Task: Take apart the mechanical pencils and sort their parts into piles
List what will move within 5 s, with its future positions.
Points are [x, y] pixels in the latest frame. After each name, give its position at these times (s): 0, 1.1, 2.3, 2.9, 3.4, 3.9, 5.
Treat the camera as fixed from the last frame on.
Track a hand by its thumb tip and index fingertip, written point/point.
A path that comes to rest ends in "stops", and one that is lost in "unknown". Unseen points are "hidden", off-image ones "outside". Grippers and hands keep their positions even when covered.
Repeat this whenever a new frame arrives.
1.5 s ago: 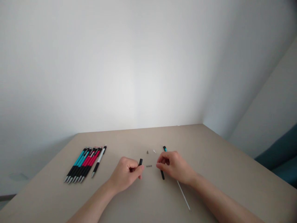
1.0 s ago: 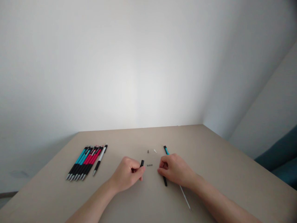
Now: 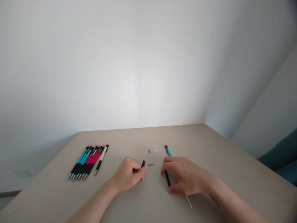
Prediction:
black rubber grip sleeve: [143, 165] [151, 184] stops
teal mechanical pencil: [79, 162] [79, 162] [79, 162] [79, 162] hidden hidden [147, 160]
black pencil grip section: [73, 170] [73, 170] [73, 170] [73, 170] hidden hidden [140, 160]
left hand: [145, 167]/[141, 184] [145, 163]/[140, 180] [138, 157]/[135, 171] [134, 153]/[133, 166] [95, 147]/[80, 147] [83, 157]/[83, 156] [144, 162]/[146, 159]
right hand: [172, 193]/[163, 178] [151, 199]/[152, 180] unknown

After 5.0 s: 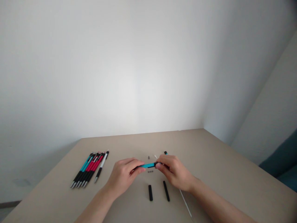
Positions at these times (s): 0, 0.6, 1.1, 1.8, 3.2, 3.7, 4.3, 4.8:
teal mechanical pencil: [145, 166] [147, 161] [149, 159] [150, 160] [153, 160] [155, 159] [157, 155] [159, 152]
silver cone tip: hidden [131, 161] hidden hidden hidden [138, 160] [134, 157] [136, 158]
black pencil grip section: [139, 167] [138, 160] [140, 159] [142, 160] [145, 161] [147, 159] [149, 154] [151, 150]
left hand: [142, 168]/[144, 165] [139, 162]/[138, 162] [136, 159]/[136, 163] [136, 158]/[134, 168] [139, 161]/[137, 168] [139, 161]/[141, 161] [136, 158]/[138, 155] [141, 164]/[144, 162]
right hand: [157, 164]/[159, 172] [159, 157]/[162, 169] [159, 157]/[165, 169] [160, 155]/[161, 166] [160, 158]/[157, 159] [161, 158]/[160, 161] [161, 156]/[161, 160] [163, 153]/[162, 158]

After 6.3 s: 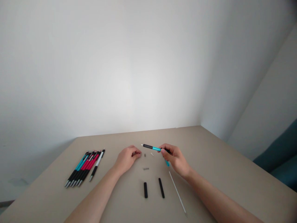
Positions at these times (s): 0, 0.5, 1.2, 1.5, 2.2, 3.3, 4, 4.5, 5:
teal mechanical pencil: [156, 149] [155, 149] [154, 150] [155, 150] [152, 155] [148, 160] [148, 158] stops
black pencil grip section: [148, 146] [147, 147] [146, 148] [147, 147] [143, 155] [139, 160] [138, 158] stops
left hand: [140, 155]/[141, 155] [142, 155]/[143, 156] [142, 156]/[144, 156] [143, 155]/[144, 156] [135, 152]/[134, 150] [138, 161]/[136, 166] [137, 159]/[136, 162] [136, 158]/[135, 163] [136, 158]/[133, 165]
right hand: [161, 149]/[160, 154] [160, 150]/[159, 155] [158, 150]/[158, 155] [159, 150]/[158, 155] [157, 154]/[156, 159] [153, 159]/[151, 163] [154, 157]/[157, 166] [155, 155]/[154, 159] [156, 154]/[155, 161]

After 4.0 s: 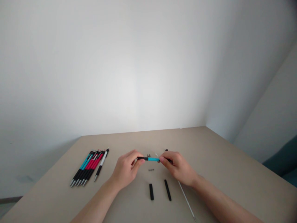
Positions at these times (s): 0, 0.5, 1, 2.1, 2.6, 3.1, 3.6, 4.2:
right hand: [160, 158]/[163, 167] [161, 156]/[160, 160] [162, 155]/[161, 162] [163, 158]/[160, 158] [162, 157]/[157, 157] [161, 158]/[157, 162] [163, 160]/[159, 160] [161, 157]/[159, 156]

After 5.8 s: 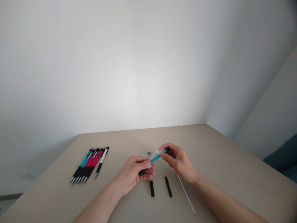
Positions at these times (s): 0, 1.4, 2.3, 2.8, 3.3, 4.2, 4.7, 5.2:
teal mechanical pencil: [160, 155] [164, 162] [164, 152] [164, 153] [163, 154] [175, 140] [179, 153] [176, 154]
black pencil grip section: [143, 172] hidden [138, 162] stops
long white refill tube: [152, 157] [153, 156] [146, 154] stops
left hand: [153, 161]/[154, 165] [155, 160]/[154, 163] [149, 156]/[147, 159] stops
right hand: [160, 153]/[160, 151] [154, 166]/[154, 169] [163, 152]/[164, 154] [161, 153]/[163, 155] [162, 154]/[162, 156] [172, 137]/[168, 139] [173, 145]/[172, 148] [176, 146]/[174, 147]

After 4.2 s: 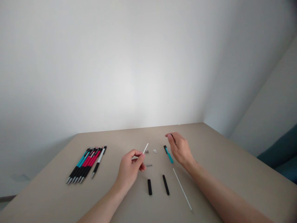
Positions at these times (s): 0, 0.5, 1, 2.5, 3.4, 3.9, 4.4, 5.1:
teal mechanical pencil: [173, 138] [176, 151] [173, 153] [171, 155] stops
black pencil grip section: [135, 160] [134, 160] [134, 160] [134, 160] [141, 165] [139, 164] [138, 163] [137, 163]
long white refill tube: [143, 152] [143, 153] [143, 152] [143, 153] [152, 160] [153, 155] [173, 167] [190, 192]
left hand: [146, 155]/[144, 158] [146, 154]/[144, 158] [145, 154]/[143, 158] [144, 154]/[143, 158] [150, 163]/[150, 167] [149, 161]/[150, 165] [147, 159]/[148, 164] [146, 159]/[147, 164]
right hand: [170, 136]/[165, 137] [170, 143]/[170, 147] [173, 144]/[171, 146] [171, 147]/[169, 148] [156, 156]/[159, 163] [162, 144]/[164, 149] [169, 148]/[176, 154] [182, 170]/[186, 174]

